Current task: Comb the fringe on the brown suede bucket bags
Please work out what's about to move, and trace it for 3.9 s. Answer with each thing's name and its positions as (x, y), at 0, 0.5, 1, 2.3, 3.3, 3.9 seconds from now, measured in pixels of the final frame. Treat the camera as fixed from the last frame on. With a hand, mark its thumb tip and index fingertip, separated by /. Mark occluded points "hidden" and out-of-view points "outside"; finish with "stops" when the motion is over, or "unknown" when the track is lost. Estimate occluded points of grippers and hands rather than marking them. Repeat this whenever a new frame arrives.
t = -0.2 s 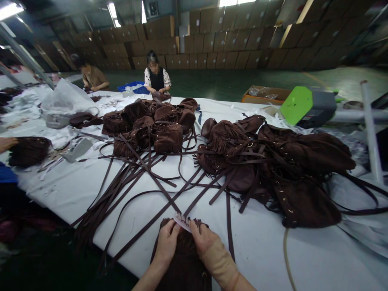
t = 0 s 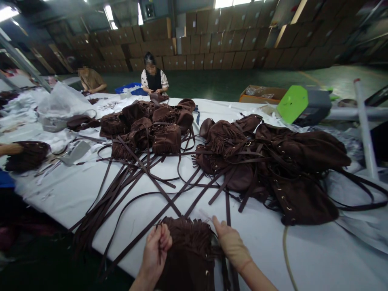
pale plastic comb: (209, 218) (209, 218) (180, 217) (202, 195) (174, 207) (195, 204)
brown suede fringed bucket bag: (187, 255) (183, 253) (182, 257) (178, 257) (175, 259) (173, 245)
left hand: (167, 223)/(166, 236) (167, 227)/(157, 213) (165, 248)/(170, 245) (159, 207)/(162, 206) (155, 255)/(155, 239) (160, 213)/(168, 224)
right hand: (221, 231)/(211, 220) (213, 225)/(210, 226) (182, 221)/(179, 220) (208, 202)/(206, 202) (188, 210)/(180, 204) (211, 210)/(196, 203)

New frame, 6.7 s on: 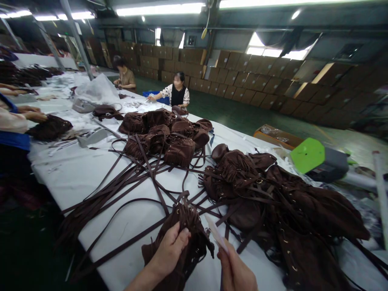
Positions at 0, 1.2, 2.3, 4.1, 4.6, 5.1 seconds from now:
pale plastic comb: (217, 234) (208, 256) (205, 225) (246, 258) (212, 290) outside
brown suede fringed bucket bag: hidden (180, 276) (190, 254) outside outside (177, 290)
right hand: (221, 256)/(212, 236) (222, 276)/(212, 257) (224, 233)/(212, 220) (242, 274)/(231, 276) outside/(200, 268) outside/(184, 278)

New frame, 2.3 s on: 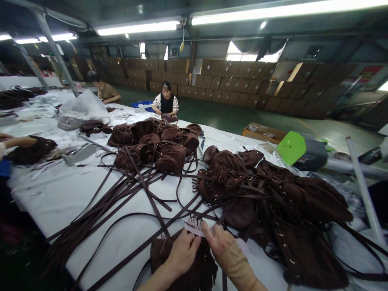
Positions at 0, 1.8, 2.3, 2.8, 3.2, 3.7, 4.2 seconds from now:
pale plastic comb: (198, 230) (234, 257) outside outside (198, 286) (229, 273) outside
brown suede fringed bucket bag: (182, 263) outside outside outside (161, 289) (148, 286) (131, 120)
left hand: (199, 234)/(200, 242) outside (199, 286)/outside (182, 259)/(182, 241) outside/(202, 283) (178, 275)/(180, 275) (178, 249)/(182, 238)
right hand: (217, 235)/(204, 224) (230, 274)/(222, 279) outside/(194, 277) outside/(178, 290) (201, 284)/(190, 262) (232, 273)/(228, 258) (177, 290)/(171, 277)

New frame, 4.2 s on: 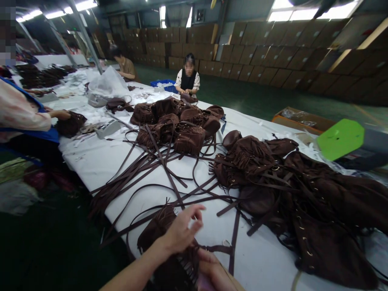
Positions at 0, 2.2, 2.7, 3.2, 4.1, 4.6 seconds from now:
pale plastic comb: (199, 273) (264, 180) (265, 194) outside (200, 219) (214, 258)
brown suede fringed bucket bag: (252, 157) (257, 156) (245, 174) (197, 274) (188, 262) (192, 257)
right hand: (195, 251)/(189, 240) (259, 169)/(262, 175) (255, 197)/(255, 202) outside (202, 224)/(198, 214) (212, 251)/(207, 243)

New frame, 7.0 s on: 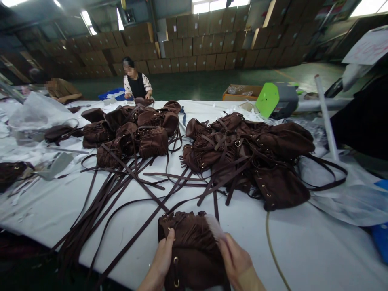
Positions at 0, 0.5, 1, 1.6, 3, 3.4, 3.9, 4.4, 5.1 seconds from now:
pale plastic comb: (216, 230) (198, 208) (191, 195) (192, 213) (241, 198) (186, 232) (187, 215) (178, 213) (204, 221)
brown suede fringed bucket bag: (193, 252) (192, 245) (187, 219) (182, 232) (170, 263) (181, 243) (181, 242) (174, 234) (181, 245)
left hand: (175, 226)/(185, 235) (173, 221)/(181, 231) (186, 197)/(197, 208) (158, 215)/(163, 228) (162, 263)/(155, 286) (167, 236)/(173, 238) (170, 250)/(175, 253) (181, 218)/(183, 229) (168, 217)/(174, 230)
right hand: (220, 242)/(215, 239) (216, 215)/(203, 205) (207, 194)/(194, 188) (217, 212)/(201, 205) (246, 204)/(236, 199) (207, 247)/(192, 231) (203, 221)/(194, 214) (197, 211)/(182, 206) (216, 236)/(206, 221)

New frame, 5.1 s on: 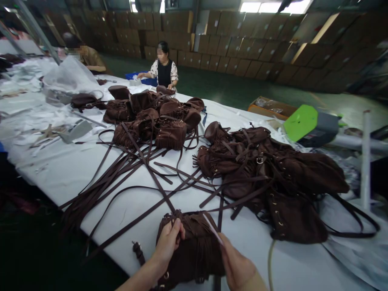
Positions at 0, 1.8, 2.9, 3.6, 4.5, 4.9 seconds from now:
pale plastic comb: (214, 231) (181, 201) (171, 240) (173, 249) hidden hidden
brown suede fringed bucket bag: (190, 249) (184, 240) (169, 227) (148, 253) (154, 258) (154, 255)
left hand: (182, 216)/(183, 231) (194, 204)/(198, 209) (178, 204)/(173, 206) (173, 221)/(177, 219) (174, 259)/(164, 258) (167, 241)/(166, 248)
right hand: (225, 250)/(216, 232) (200, 210)/(184, 199) (175, 229)/(171, 229) (175, 240)/(166, 238) unknown

